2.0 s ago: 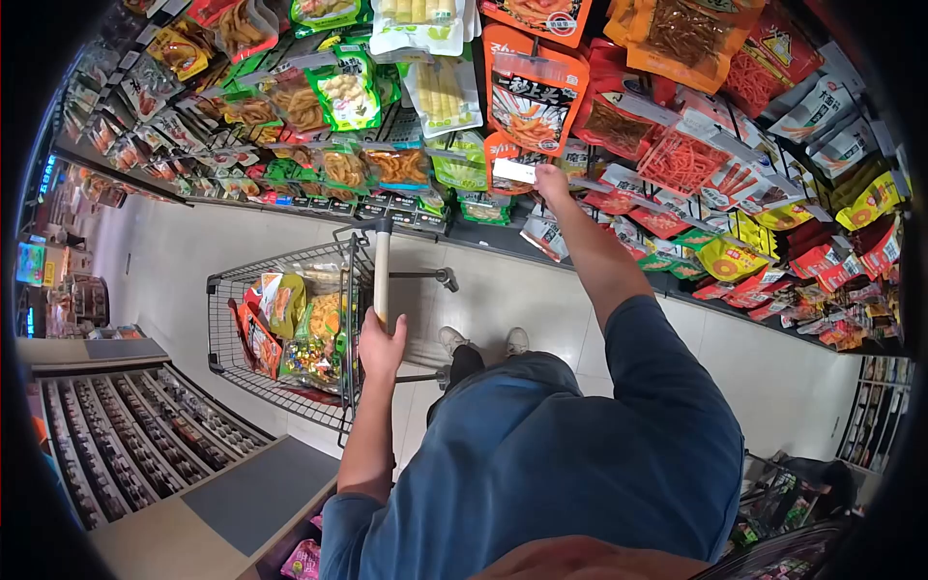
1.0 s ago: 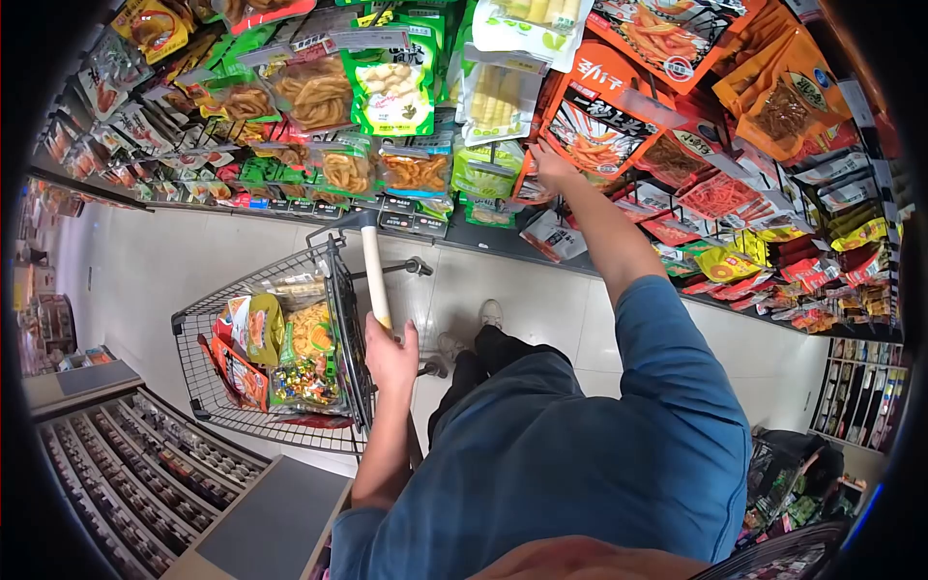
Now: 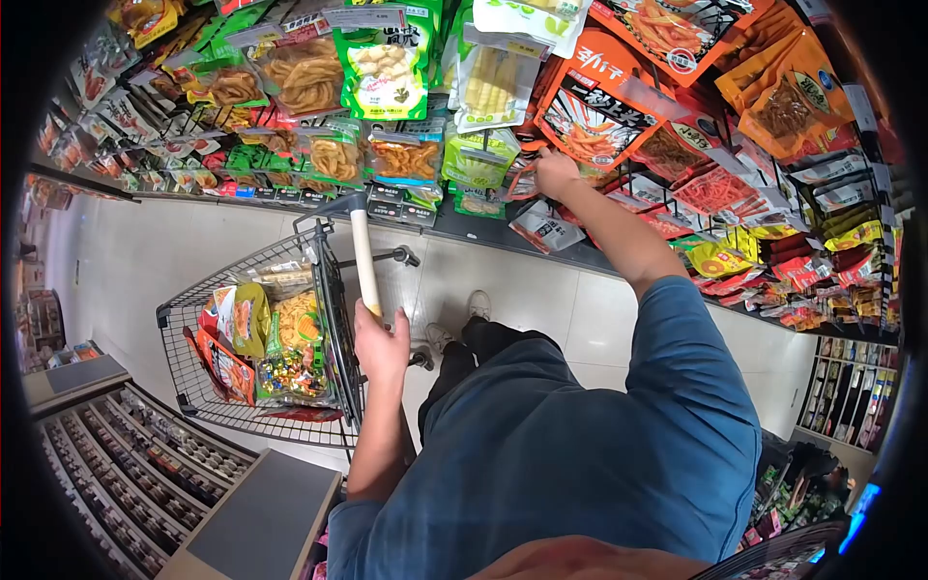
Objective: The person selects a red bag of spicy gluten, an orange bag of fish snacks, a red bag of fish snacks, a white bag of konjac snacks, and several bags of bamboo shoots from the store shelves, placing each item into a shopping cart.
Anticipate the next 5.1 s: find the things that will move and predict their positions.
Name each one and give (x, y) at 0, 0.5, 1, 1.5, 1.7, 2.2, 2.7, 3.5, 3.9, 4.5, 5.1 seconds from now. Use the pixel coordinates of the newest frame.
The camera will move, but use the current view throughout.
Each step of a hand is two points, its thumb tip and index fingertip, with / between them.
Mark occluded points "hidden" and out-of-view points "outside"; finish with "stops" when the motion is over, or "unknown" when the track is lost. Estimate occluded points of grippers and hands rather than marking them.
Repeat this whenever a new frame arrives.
orange fish snack bag: (523, 174) (520, 170) (526, 171) (524, 169) (526, 169) (539, 172) (545, 196) (488, 276) (388, 295) (302, 367) (228, 368)
left hand: (398, 311)/(361, 298) (398, 312)/(363, 299) (399, 310)/(364, 297) (393, 309)/(359, 296) (455, 296)/(438, 273) (550, 178)/(541, 163) (547, 195)/(541, 193) (498, 267)/(497, 257) (318, 341)/(317, 314) (259, 424)/(259, 408) (315, 421)/(317, 411)
right hand: (543, 176)/(543, 171) (534, 171)/(531, 156) (533, 179)/(537, 161) (526, 173)/(535, 158) (528, 163)/(533, 161) (536, 158)/(540, 156) (561, 222)/(557, 208) (542, 265)/(538, 216) (460, 277)/(419, 247) (285, 367)/(286, 360) (222, 370)/(216, 367)

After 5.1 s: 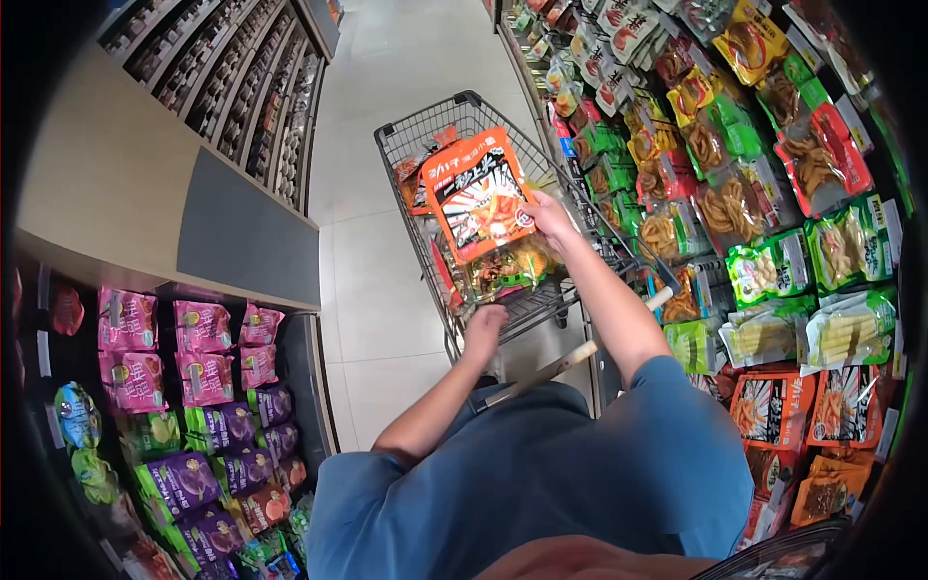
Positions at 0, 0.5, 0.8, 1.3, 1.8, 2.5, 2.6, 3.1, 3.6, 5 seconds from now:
wire shopping cart: (486, 232) (484, 223) (490, 229) (493, 225) (497, 223) (510, 231) (510, 232) (517, 221) (518, 202) (537, 189)
orange fish snack bag: (477, 194) (445, 180) (501, 126) stops
left hand: (495, 309)/(501, 307) (520, 334)/(518, 322) (528, 337)/(524, 323) (597, 364)/(603, 330) (589, 373)/(590, 356) (579, 385)/(565, 379) (581, 384)/(567, 378) (583, 372)/(567, 363) (577, 349)/(563, 336) (649, 294)/(634, 293)
right hand: (518, 202)/(513, 193) (469, 168)/(469, 160) (522, 230)/(519, 227) (615, 310)/(616, 313) (607, 326)/(608, 330) (609, 360)/(611, 364) (612, 359)/(613, 363) (612, 347)/(612, 349) (621, 411)/(623, 405) (704, 412)/(704, 415)

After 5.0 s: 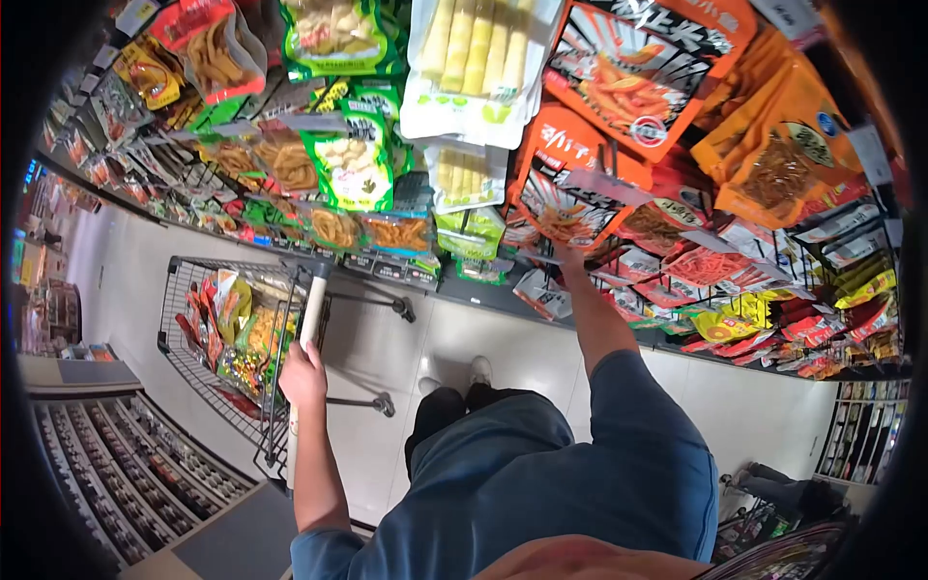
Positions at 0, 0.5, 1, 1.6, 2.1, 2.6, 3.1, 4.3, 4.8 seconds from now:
wire shopping cart: (239, 345) (245, 335) (243, 334) (241, 335) (240, 337) (242, 340) (234, 350) (215, 388) (212, 384)
second orange fish snack bag: (525, 229) (525, 234) (526, 232) (536, 248) (534, 244) (532, 245) stops
green-white bamboo shoot bag: (476, 55) (476, 55) (476, 55) (476, 55) (476, 55) (476, 55) (476, 55) (476, 55) (483, 15)
left hand: (307, 343)/(303, 357) (308, 338)/(302, 348) (308, 334)/(302, 344) (308, 324)/(303, 338) (309, 324)/(303, 340) (308, 325)/(302, 341) (309, 336)/(303, 346) (280, 439)/(284, 439) (285, 429)/(284, 425)
right hand: (552, 244)/(559, 242) (557, 234)/(560, 237) (563, 234)/(562, 238) (560, 241)/(559, 240) (564, 242)/(564, 241) (562, 261)/(563, 262) (389, 362)/(386, 359) (265, 399)/(266, 394) (500, 117)/(529, 113)

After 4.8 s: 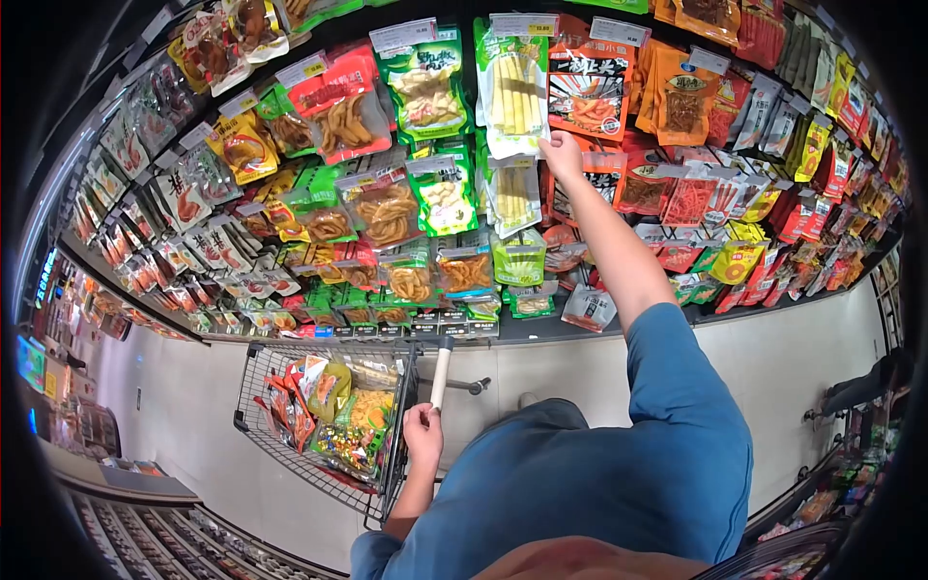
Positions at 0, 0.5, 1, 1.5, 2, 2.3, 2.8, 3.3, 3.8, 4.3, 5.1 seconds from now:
wire shopping cart: (331, 418) (343, 403) stops
green-white bamboo shoot bag: (515, 90) (517, 92) (531, 107) (492, 205) (469, 327) (468, 322) (459, 316) (458, 309) (461, 309) (464, 310) (454, 311)
second green-white bamboo shoot bag: (513, 193) (513, 193) (513, 193) (513, 193) (513, 193) (513, 195) (517, 202) (523, 201) (522, 205) (528, 209) (520, 244)
left hand: (432, 410)/(429, 409) (465, 227)/(461, 222) (533, 119)/(521, 113) (520, 227)/(504, 212) (482, 328)/(468, 323) (480, 322)/(468, 318) (472, 319)/(462, 313) (470, 310)/(460, 304) stops
right hand: (539, 140)/(550, 137) (538, 116)/(534, 114) (569, 122)/(559, 119) (555, 227)/(543, 224) (537, 215)/(540, 207) (527, 197)/(537, 187) (532, 201)/(533, 199) (537, 198)/(538, 198) (542, 201)/(534, 197) (546, 209)/(536, 204) (543, 239)/(526, 239)

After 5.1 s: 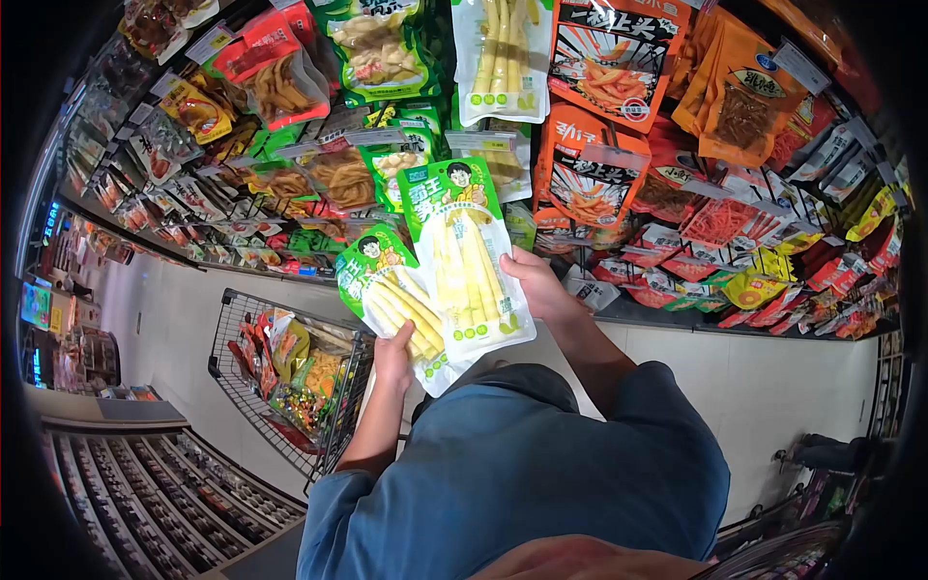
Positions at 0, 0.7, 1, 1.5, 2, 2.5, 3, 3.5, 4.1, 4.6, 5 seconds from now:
green-white bamboo shoot bag: (397, 309) (394, 311) (378, 298) (378, 290) (411, 316) (400, 315) (397, 314) (397, 317) (397, 321) stops
second green-white bamboo shoot bag: (467, 261) (425, 258) (427, 247) (455, 241) (405, 300) (398, 303) (395, 302) (395, 306) stops
third green-white bamboo shoot bag: (496, 162) (496, 162) (496, 162) (496, 162) (496, 162) (493, 165) (488, 182) (484, 196) (476, 207) (474, 203) (494, 186)
left hand: (410, 323)/(407, 310) (405, 306)/(406, 293) (384, 301)/(387, 289) (369, 300)/(374, 288) (404, 318)/(405, 305) (395, 323)/(398, 311) (393, 320)/(397, 310) unknown
right hand: (502, 256)/(482, 249) (454, 238)/(443, 239) (459, 230)/(445, 230) (479, 230)/(458, 228) (437, 275)/(431, 273) (518, 174)/(528, 169) (513, 188)/(516, 197) (517, 198)/(515, 208) (501, 213)/(500, 221) (497, 212)/(496, 221) (517, 189)/(519, 200)

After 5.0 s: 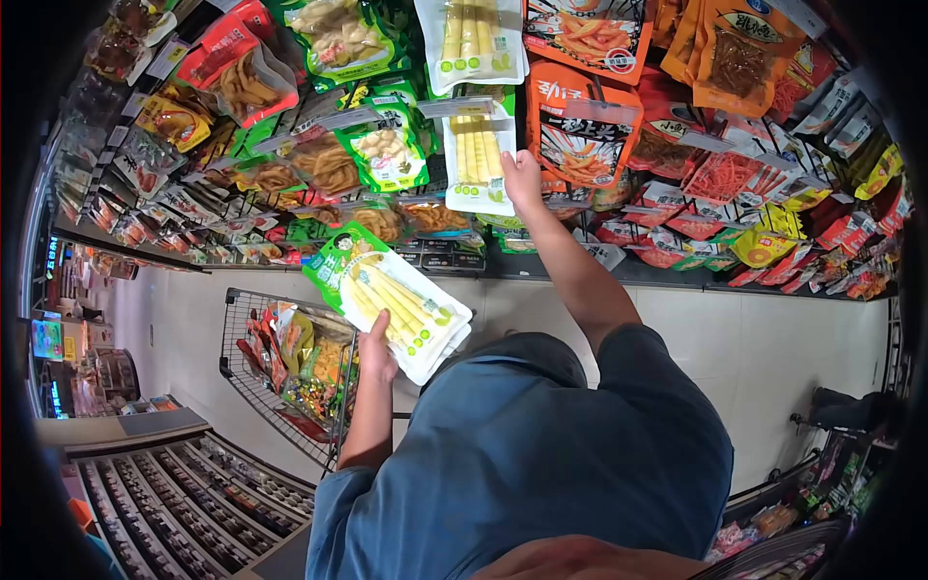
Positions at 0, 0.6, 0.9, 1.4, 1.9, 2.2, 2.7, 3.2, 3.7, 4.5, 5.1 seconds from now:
green-white bamboo shoot bag: (389, 307) (393, 308) (394, 307) (399, 308) (400, 304) (391, 309) (373, 320) (329, 389) (288, 417) (247, 368) (245, 376)
second green-white bamboo shoot bag: (386, 296) (389, 297) (390, 297) (396, 297) (398, 294) (389, 301) (372, 308) (321, 378) (277, 411) (239, 366) (224, 373)
third green-white bamboo shoot bag: (478, 154) (478, 135) (468, 135) (463, 133) (466, 132) (481, 134) stops
left hand: (385, 312)/(386, 299) (390, 315)/(392, 303) (391, 315)/(392, 303) (396, 314)/(397, 304) (397, 313)/(399, 302) (390, 319)/(392, 307) (378, 335)/(373, 321) (324, 395)/(327, 382) (290, 437)/(298, 423) (308, 447)/(305, 442) (311, 448)/(307, 443)
right hand: (503, 155)/(508, 166) (492, 143)/(510, 133) (478, 145)/(512, 126) (463, 158)/(497, 138) (475, 153)/(503, 134) (505, 152)/(525, 140) (402, 310)/(389, 294) (353, 374)/(346, 369) (295, 411)/(298, 405) (245, 362)/(250, 359) (233, 395)/(237, 397)

